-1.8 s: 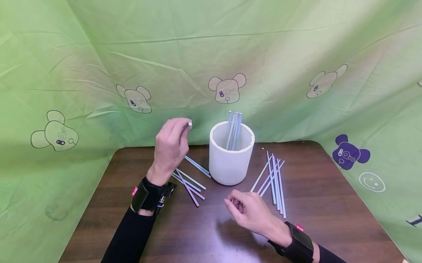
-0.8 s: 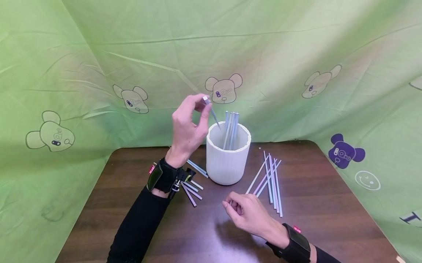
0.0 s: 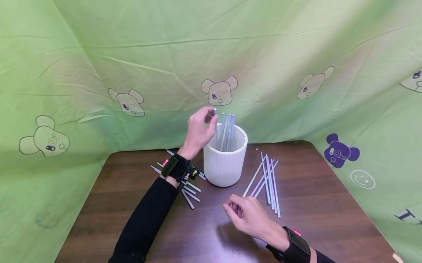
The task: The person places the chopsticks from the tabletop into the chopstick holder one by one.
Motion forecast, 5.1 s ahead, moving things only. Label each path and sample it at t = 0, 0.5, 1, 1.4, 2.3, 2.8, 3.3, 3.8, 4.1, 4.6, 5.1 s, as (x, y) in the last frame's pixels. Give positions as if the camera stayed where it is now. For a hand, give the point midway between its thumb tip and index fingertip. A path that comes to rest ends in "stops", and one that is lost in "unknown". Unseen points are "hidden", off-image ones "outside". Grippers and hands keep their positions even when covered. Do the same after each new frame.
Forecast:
purple chopstick: (272, 184) (272, 184) (272, 184) (272, 184) (272, 184) (269, 182) (269, 183) (291, 153) (295, 133) (281, 95) (245, 114)
left hand: (217, 113) (219, 119) (221, 120) (217, 117) (257, 235) (258, 252) (257, 253) (257, 254) (255, 255) (255, 258) (252, 258)
right hand: (226, 213) (227, 213) (229, 213) (244, 196) (279, 198) (276, 211) (280, 208) (311, 163) (323, 134) (311, 81) (260, 91)

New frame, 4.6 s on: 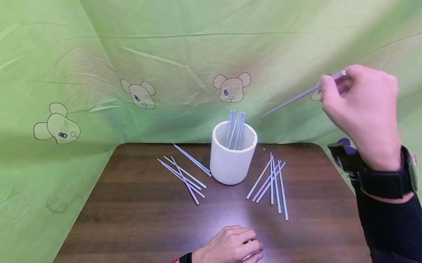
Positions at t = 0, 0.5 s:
purple chopstick: (304, 94) (262, 112)
right hand: (334, 81) (277, 89)

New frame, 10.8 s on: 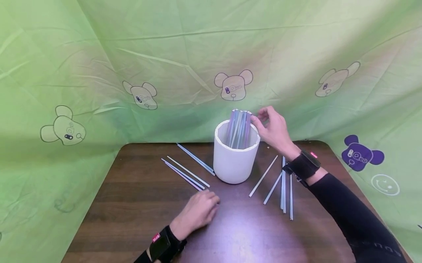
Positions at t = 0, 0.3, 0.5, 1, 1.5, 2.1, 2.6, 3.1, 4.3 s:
purple chopstick: (185, 179) (186, 179) (185, 179) (180, 186) (177, 167) (203, 111) (226, 121) (229, 129) hidden
left hand: (217, 211) (201, 197) (203, 196) (205, 194) (199, 168) (198, 93) (225, 102) (229, 115) (229, 121)
right hand: (257, 116) (258, 129) (248, 152) (231, 201) (229, 229) (229, 237) (230, 237) (231, 238) (274, 193)

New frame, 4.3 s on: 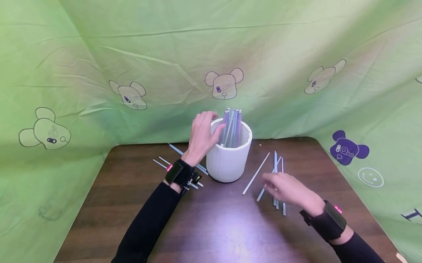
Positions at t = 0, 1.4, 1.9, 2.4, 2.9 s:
blue chopstick: (275, 172) (273, 173) hidden (253, 154) (257, 93)
left hand: (221, 120) (249, 223) (250, 228) (248, 232) (247, 234)
right hand: (267, 190) (277, 182) (269, 176) (269, 147) (267, 65)

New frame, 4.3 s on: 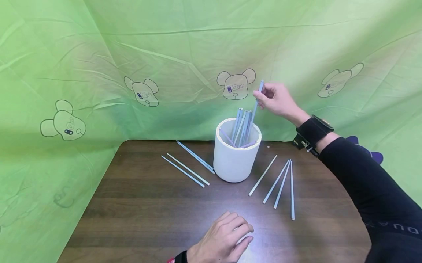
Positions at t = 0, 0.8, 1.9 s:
blue chopstick: (254, 113) (250, 122) (249, 129)
right hand: (258, 95) (254, 112) (258, 120)

